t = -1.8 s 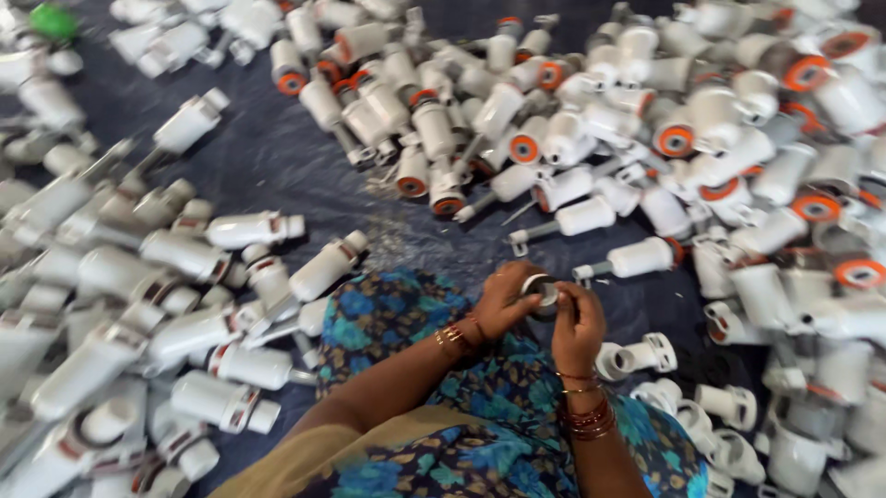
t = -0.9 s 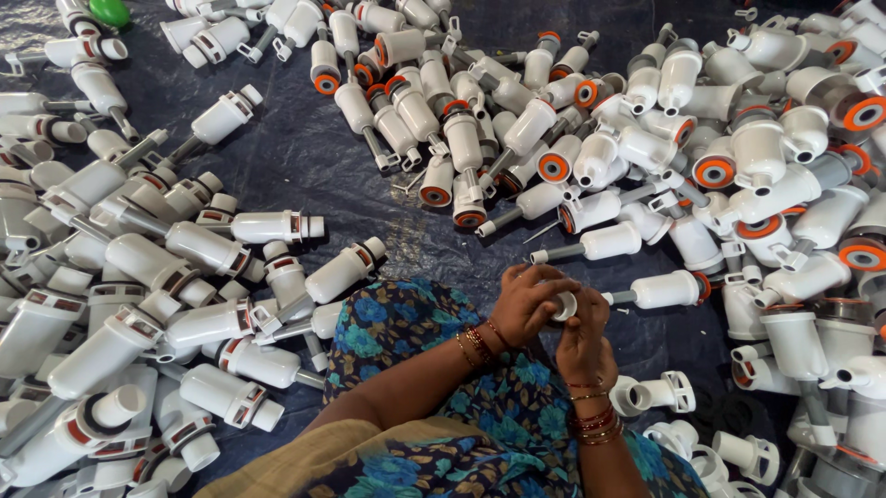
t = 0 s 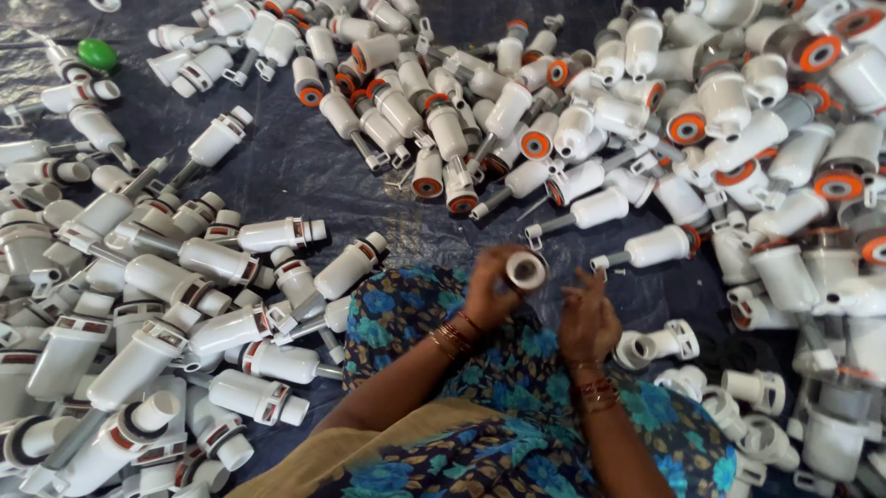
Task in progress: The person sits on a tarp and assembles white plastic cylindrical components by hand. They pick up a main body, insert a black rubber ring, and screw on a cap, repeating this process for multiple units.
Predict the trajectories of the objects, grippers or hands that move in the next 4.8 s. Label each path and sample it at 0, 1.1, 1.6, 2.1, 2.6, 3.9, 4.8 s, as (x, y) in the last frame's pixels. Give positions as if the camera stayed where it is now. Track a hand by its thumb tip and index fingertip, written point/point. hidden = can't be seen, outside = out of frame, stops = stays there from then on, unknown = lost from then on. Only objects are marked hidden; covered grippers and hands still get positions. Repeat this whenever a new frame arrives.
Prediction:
white valve body with orange seal: (595, 210) (604, 213) (568, 299) (556, 337) (532, 277) (546, 272) (548, 268)
white slotted cap: (673, 340) (673, 340) (673, 340) (673, 340) (673, 340) (549, 314) (538, 309)
left hand: (535, 286)/(528, 256) (504, 288)/(505, 280) (496, 265)/(493, 219) (514, 345)/(515, 293) (516, 298)/(497, 291) (533, 300)/(536, 284) (530, 290)/(533, 280)
right hand: (573, 293)/(599, 269) (539, 239)/(557, 239) (592, 357)/(601, 326) (603, 362)/(611, 331) (718, 328)/(736, 328) (567, 306)/(571, 296) (558, 311)/(560, 297)

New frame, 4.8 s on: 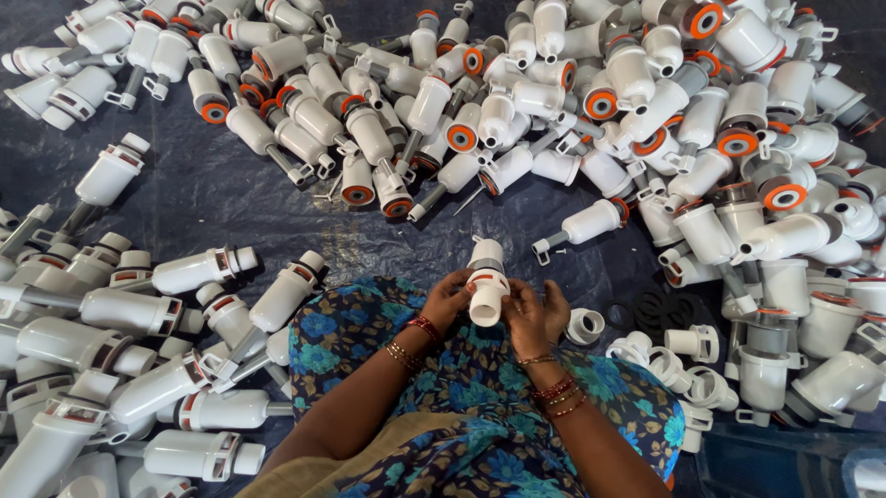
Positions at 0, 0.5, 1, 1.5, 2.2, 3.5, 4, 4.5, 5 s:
white valve body with orange seal: (486, 259) (484, 255) (485, 257) (485, 257) (483, 262) (489, 267) (506, 280) (505, 320) (502, 324)
white slotted cap: (486, 299) (482, 295) (489, 300) (487, 305) (484, 314) (485, 325) (495, 363) (495, 418) (499, 414)
left hand: (474, 283)/(476, 272) (470, 278)/(473, 272) (476, 288)/(474, 273) (478, 292)/(475, 277) (478, 300)/(479, 283) (482, 307)/(484, 295) (481, 348)/(490, 325) (489, 410)/(491, 374) (496, 401)/(495, 365)
right hand: (504, 297)/(503, 283) (503, 291)/(502, 273) (507, 292)/(504, 279) (500, 297)/(503, 280) (490, 307)/(499, 287) (491, 308)/(497, 296) (513, 360)/(517, 332) (512, 413)/(520, 388) (514, 404)/(521, 382)

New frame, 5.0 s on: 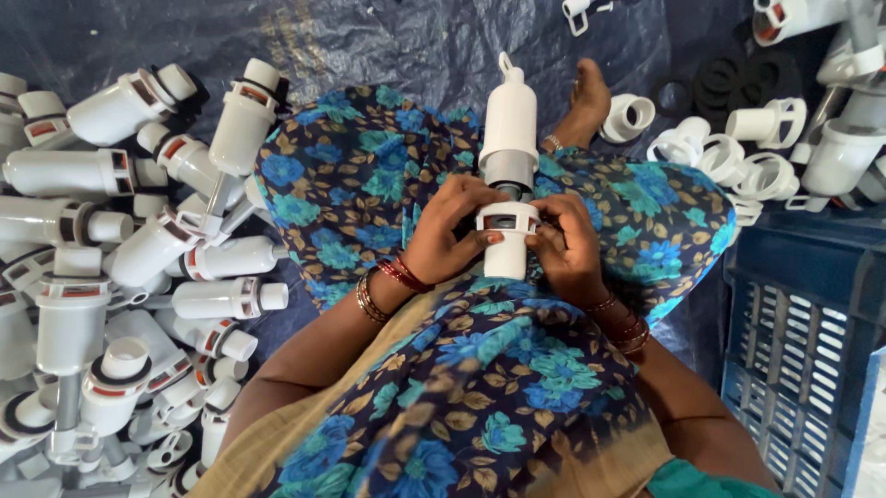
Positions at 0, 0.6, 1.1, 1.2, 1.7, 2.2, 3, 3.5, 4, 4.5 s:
white valve body with orange seal: (509, 134) (503, 138) (510, 148) (511, 150) (515, 146) (521, 151) (540, 125) (559, 99) (529, 107) (564, 208)
white slotted cap: (507, 238) (497, 253) (504, 269) (504, 271) (502, 262) (509, 277) (517, 230) (526, 209) (511, 233) (455, 259)
left hand: (502, 238)/(501, 195) (498, 254)/(499, 212) (499, 267)/(509, 230) (501, 266)/(510, 230) (491, 260)/(494, 222) (496, 273)/(512, 237) (502, 287)/(509, 184) (520, 292)/(518, 160) (521, 293)/(523, 182) (434, 327)/(474, 179)
right hand: (525, 233)/(534, 205) (513, 256)/(529, 218) (507, 272)/(523, 239) (508, 272)/(522, 241) (517, 267)/(532, 231) (516, 283)/(531, 247) (538, 227)/(553, 201) (548, 217)/(553, 181) (540, 227)/(548, 194) (538, 253)/(629, 173)

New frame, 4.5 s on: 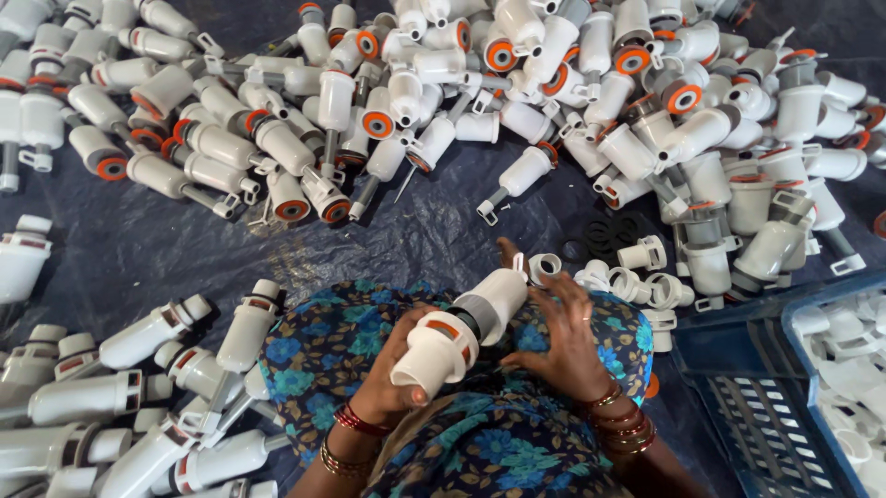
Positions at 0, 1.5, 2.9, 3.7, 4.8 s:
white valve body with orange seal: (491, 303) outside (386, 337) (439, 289) (446, 272)
white slotted cap: (433, 353) outside (342, 402) (395, 303) (404, 280)
left hand: (425, 390)/(438, 307) outside (332, 438)/(326, 353) (383, 312)/(399, 280) (382, 279)/(411, 262)
right hand: (501, 360)/(533, 286) outside (447, 328)/(438, 322) (468, 261)/(474, 253) (451, 306)/(415, 224)

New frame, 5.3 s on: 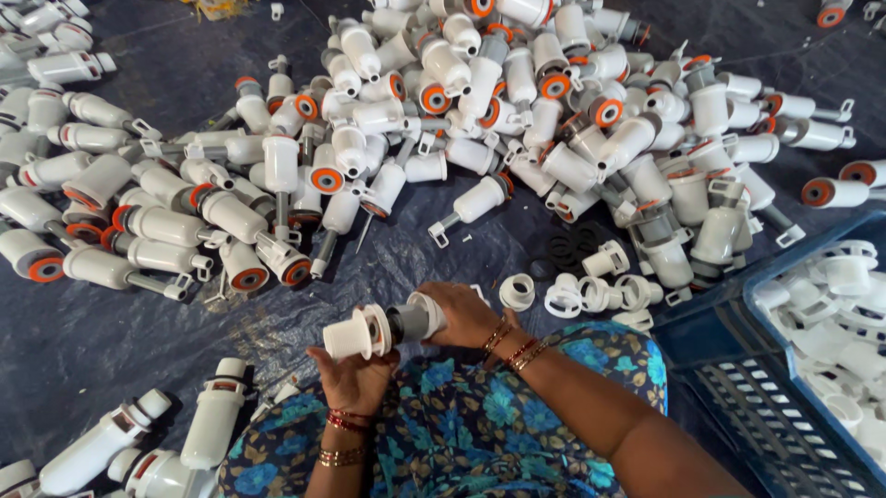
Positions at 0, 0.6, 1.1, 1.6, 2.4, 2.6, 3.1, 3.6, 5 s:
white valve body with orange seal: (424, 317) (416, 330) (411, 324) (415, 330) (415, 333) (418, 320) (418, 317) (424, 308) (456, 322)
white slotted cap: (357, 335) (362, 335) (361, 323) (368, 329) (368, 332) (369, 316) (371, 314) (379, 300) (419, 272)
left hand: (306, 348)/(360, 307) (374, 326)/(373, 316) (375, 316)/(372, 301) (383, 320)/(378, 308) (342, 360)/(302, 340) (386, 315)/(352, 301) (379, 300)/(364, 291) (397, 297)/(392, 283) (437, 281)/(434, 257)
right hand: (424, 341)/(417, 291) (403, 356)/(403, 307) (401, 353)/(397, 302) (407, 360)/(400, 307) (400, 370)/(393, 306) (407, 354)/(404, 294) (407, 346)/(407, 288) (412, 344)/(416, 287) (442, 331)/(427, 291)

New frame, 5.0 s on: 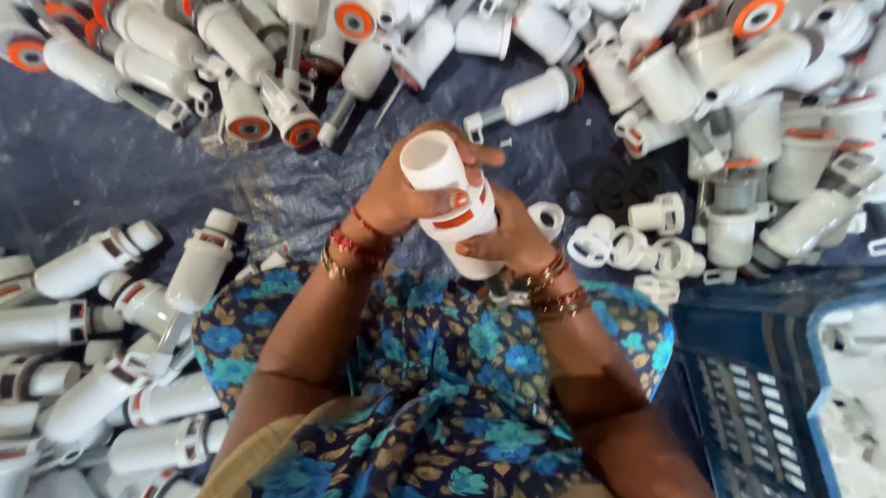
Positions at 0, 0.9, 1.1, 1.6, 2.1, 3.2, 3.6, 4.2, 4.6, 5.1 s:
white valve body with orange seal: (473, 245) (504, 192) (542, 163) (510, 221) (441, 207) (448, 272) (432, 223) (450, 220) (447, 216) (439, 227)
white slotted cap: (443, 177) (475, 162) (522, 145) (502, 211) (420, 204) (405, 289) (405, 220) (441, 218) (440, 210) (437, 203)
black rubber ring: (581, 202) (581, 202) (581, 202) (581, 202) (581, 202) (581, 202) (571, 187) (555, 163) (543, 146) (439, 202)
left hand: (463, 198)/(469, 161) (486, 204)/(482, 137) (572, 182)/(547, 109) (547, 246)/(545, 209) (458, 205)/(426, 172) (449, 294)/(438, 267) (439, 224)/(415, 194) (465, 227)/(449, 196) (465, 227)/(444, 190) (422, 199)/(440, 176)
right hand: (456, 246)/(453, 191) (462, 233)/(490, 167) (516, 176)/(555, 141) (482, 242)/(500, 183) (411, 220)/(427, 183) (419, 309)/(417, 215) (548, 174)/(566, 157) (584, 196)/(589, 190) (550, 137)/(555, 120) (444, 213)/(440, 176)

